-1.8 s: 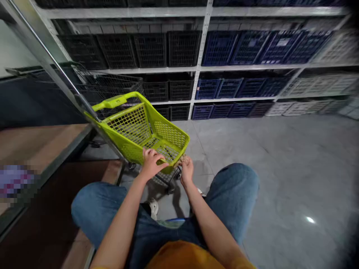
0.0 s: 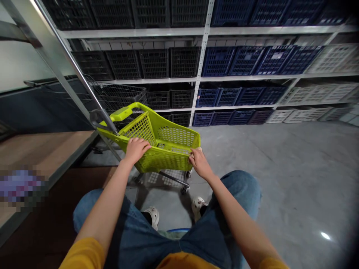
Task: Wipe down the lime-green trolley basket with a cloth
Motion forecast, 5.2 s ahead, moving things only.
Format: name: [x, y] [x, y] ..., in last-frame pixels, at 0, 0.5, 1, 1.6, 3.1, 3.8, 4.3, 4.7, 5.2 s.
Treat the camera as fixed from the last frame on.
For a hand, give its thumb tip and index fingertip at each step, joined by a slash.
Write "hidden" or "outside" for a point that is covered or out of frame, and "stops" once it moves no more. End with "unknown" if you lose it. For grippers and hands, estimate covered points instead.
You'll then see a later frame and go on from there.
lime-green shopping trolley: [154, 142] [147, 143] [144, 145] [143, 144] [142, 145] [142, 145] [140, 147] [139, 148] [139, 149]
small beige cloth: [196, 151] [170, 149] [168, 153] [187, 152] [187, 152] [192, 146] [181, 149] [198, 149] [184, 157]
left hand: [149, 146]/[147, 146] [153, 152]/[149, 152] [153, 155]/[149, 155] [152, 156]/[148, 156] [153, 156]/[149, 157] [155, 157]/[150, 157] [157, 156]/[153, 157] [156, 158]/[152, 159] [155, 159]/[151, 159]
right hand: [190, 158]/[189, 150] [161, 156]/[161, 146] [172, 157]/[170, 152] [186, 156]/[184, 154] [190, 155]/[187, 152] [197, 153]/[192, 150] [181, 156]/[178, 153] [196, 154]/[192, 150] [184, 161]/[181, 159]

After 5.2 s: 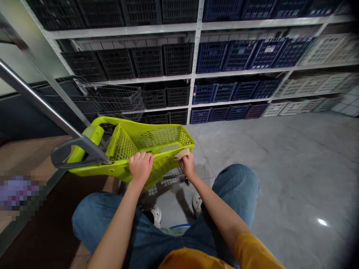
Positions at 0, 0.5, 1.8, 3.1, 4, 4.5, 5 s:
small beige cloth: [182, 154] [177, 154] [191, 155] [187, 144] [169, 150] [184, 148] [196, 150]
right hand: [183, 157]/[180, 156] [173, 163]/[169, 158] [193, 156]/[193, 153] [191, 147]/[186, 144] [171, 157]/[167, 153] [185, 156]/[180, 149] [201, 151]/[196, 150]

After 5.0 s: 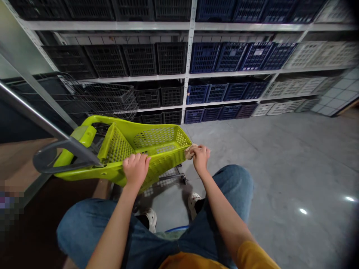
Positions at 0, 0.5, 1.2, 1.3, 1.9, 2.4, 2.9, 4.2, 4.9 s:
small beige cloth: [191, 152] [190, 148] [182, 148] [184, 150] [195, 147] [163, 160] [180, 167] [177, 161] [167, 157]
right hand: [195, 152]/[191, 151] [191, 150]/[194, 145] [184, 151]/[179, 149] [185, 150]/[181, 146] [195, 151]/[195, 147] [164, 167]/[160, 165] [183, 169]/[181, 165] [176, 163]/[176, 162] [168, 161]/[165, 159]

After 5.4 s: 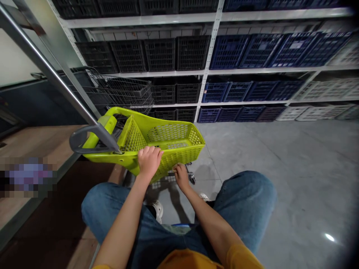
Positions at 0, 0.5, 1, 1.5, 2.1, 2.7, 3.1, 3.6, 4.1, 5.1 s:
lime-green shopping trolley: [146, 141] [148, 141] [147, 139] [147, 139] [147, 140] [157, 137] [164, 136] [162, 140] stops
small beige cloth: [176, 168] [174, 162] [174, 149] [195, 142] [202, 142] [189, 143] [187, 141] [186, 142] [157, 141] [146, 144]
left hand: [163, 152]/[160, 152] [163, 151]/[161, 151] [163, 151]/[160, 152] [164, 151]/[161, 151] [164, 151]/[161, 152] [172, 147]/[169, 147] [178, 146]/[179, 142] [146, 144]/[138, 135] [146, 142]/[137, 139] [139, 145]/[137, 139]
right hand: [177, 171]/[173, 169] [175, 167]/[171, 166] [176, 153]/[172, 147] [196, 145]/[192, 141] [205, 147]/[200, 143] [191, 146]/[187, 142] [189, 144]/[183, 140] [187, 144]/[183, 140] [163, 149]/[157, 141] [151, 153]/[143, 145]

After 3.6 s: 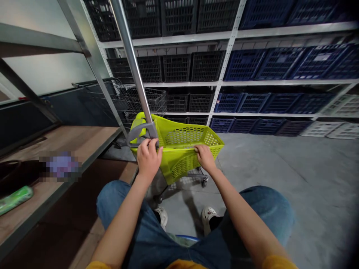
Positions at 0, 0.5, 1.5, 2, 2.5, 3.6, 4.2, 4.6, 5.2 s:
small beige cloth: [197, 149] [169, 146] [159, 148] [170, 146] [193, 147] [166, 153] [170, 160] [171, 156] [163, 147]
left hand: [160, 147]/[154, 139] [160, 146]/[152, 143] [153, 148]/[151, 142] [156, 148]/[153, 142] [153, 148]/[151, 141] [152, 149]/[150, 138] [154, 149]/[149, 138] [153, 149]/[149, 138] [147, 151]/[150, 139]
right hand: [198, 152]/[194, 147] [174, 154]/[169, 146] [163, 157]/[156, 148] [174, 154]/[169, 150] [195, 153]/[192, 146] [168, 161]/[164, 154] [174, 166]/[170, 162] [171, 162]/[167, 158] [162, 158]/[158, 153]

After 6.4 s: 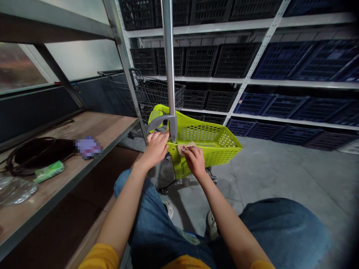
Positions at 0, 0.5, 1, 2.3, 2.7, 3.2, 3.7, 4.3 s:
lime-green shopping trolley: [192, 140] [190, 140] [188, 139] [182, 133] [181, 132] [182, 130] [180, 128] [182, 127]
small beige cloth: [186, 148] [191, 146] [188, 161] [182, 166] [194, 152] [205, 146] [199, 146] [183, 147]
left hand: [167, 146]/[171, 133] [171, 146]/[168, 132] [187, 155]/[195, 146] [184, 149]/[191, 142] [186, 150]/[189, 148] [185, 147]/[187, 147] [182, 140]/[185, 131] [182, 138]/[185, 132]
right hand: [185, 155]/[180, 152] [193, 153]/[189, 150] [189, 165]/[187, 163] [186, 170]/[182, 165] [193, 159]/[193, 153] [204, 151]/[205, 146] [200, 148]/[199, 144] [184, 151]/[182, 148]

